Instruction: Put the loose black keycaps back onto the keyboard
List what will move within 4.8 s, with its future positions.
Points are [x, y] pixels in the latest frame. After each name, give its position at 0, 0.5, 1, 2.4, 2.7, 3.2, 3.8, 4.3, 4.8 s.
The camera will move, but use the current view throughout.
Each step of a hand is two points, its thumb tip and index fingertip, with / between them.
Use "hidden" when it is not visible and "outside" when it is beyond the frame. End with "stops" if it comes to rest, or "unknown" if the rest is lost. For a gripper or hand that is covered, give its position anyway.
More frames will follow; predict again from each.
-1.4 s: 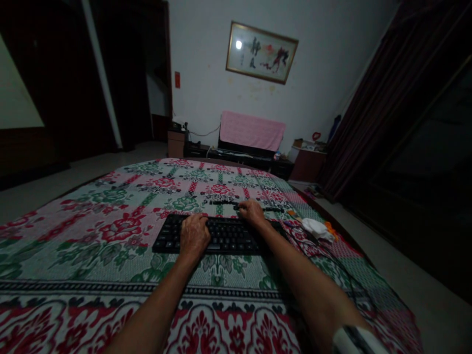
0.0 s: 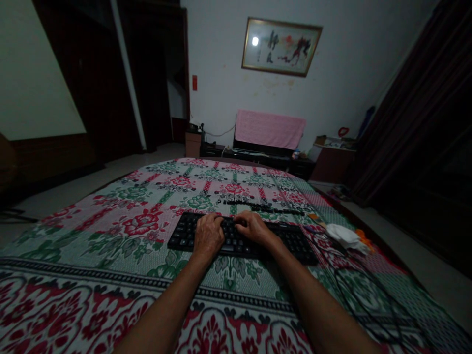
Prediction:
left hand: [219, 226]/[223, 221] [220, 227]/[225, 221] [220, 226]/[225, 221] [226, 219]/[230, 218] [225, 224]/[232, 222] [226, 227]/[233, 223] [226, 227]/[233, 223] stops

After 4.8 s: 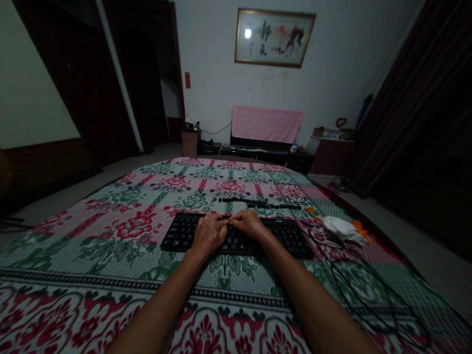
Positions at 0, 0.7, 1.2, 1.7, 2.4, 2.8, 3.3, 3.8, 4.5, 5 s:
black keycap: hidden [250, 206] [249, 205] [249, 206] [251, 211] [250, 212] [236, 213] [235, 219] stops
right hand: [232, 222]/[228, 222] [232, 221]/[226, 221] [253, 204]/[251, 205] [252, 208]/[249, 205] [255, 211]/[251, 206] [253, 213]/[249, 211] [239, 216]/[235, 216] [237, 223]/[234, 222] [236, 220]/[237, 225] [236, 218]/[235, 223]

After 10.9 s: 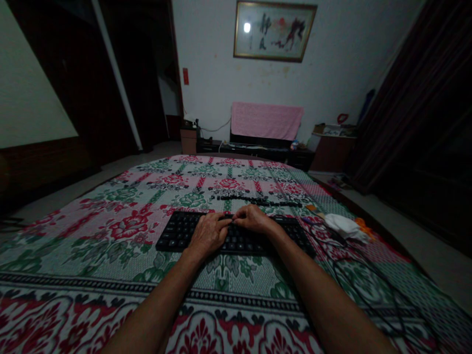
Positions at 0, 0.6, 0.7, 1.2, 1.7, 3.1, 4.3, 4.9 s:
right hand: [237, 222]/[233, 222] [238, 220]/[232, 221] [239, 223]/[232, 221] [264, 240]/[258, 235] [265, 242]/[258, 236] [285, 233]/[280, 224] [300, 231]/[295, 223] [297, 231]/[292, 223]

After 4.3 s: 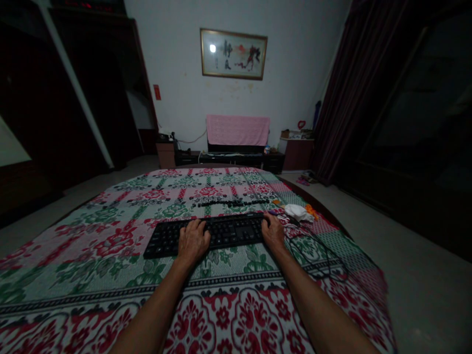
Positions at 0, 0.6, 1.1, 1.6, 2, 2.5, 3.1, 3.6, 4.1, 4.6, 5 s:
black keycap: hidden hidden [229, 205] [229, 205] [229, 205] [230, 205] [229, 206] [215, 215] [213, 220] stops
right hand: [265, 220]/[262, 215] [263, 221]/[260, 216] [264, 222]/[260, 216] [265, 220]/[261, 215] [244, 211]/[239, 207] [232, 206]/[230, 205] [231, 206]/[230, 206] [218, 217]/[215, 215] [217, 223]/[213, 221] stops

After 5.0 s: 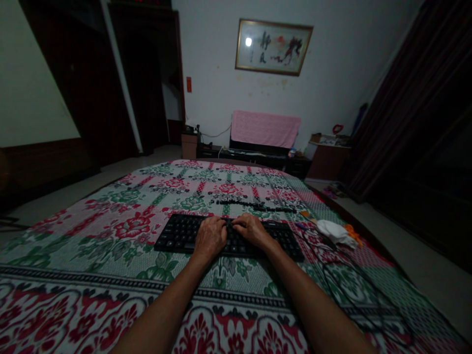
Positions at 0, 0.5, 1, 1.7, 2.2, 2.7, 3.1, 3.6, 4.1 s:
right hand: [235, 226]/[231, 224] [236, 226]/[230, 225] [236, 225]/[232, 226] [239, 221]/[234, 221] [238, 223]/[234, 223] [252, 220]/[249, 222] [252, 220]/[250, 221] [251, 220]/[249, 222] [261, 212]/[257, 208]

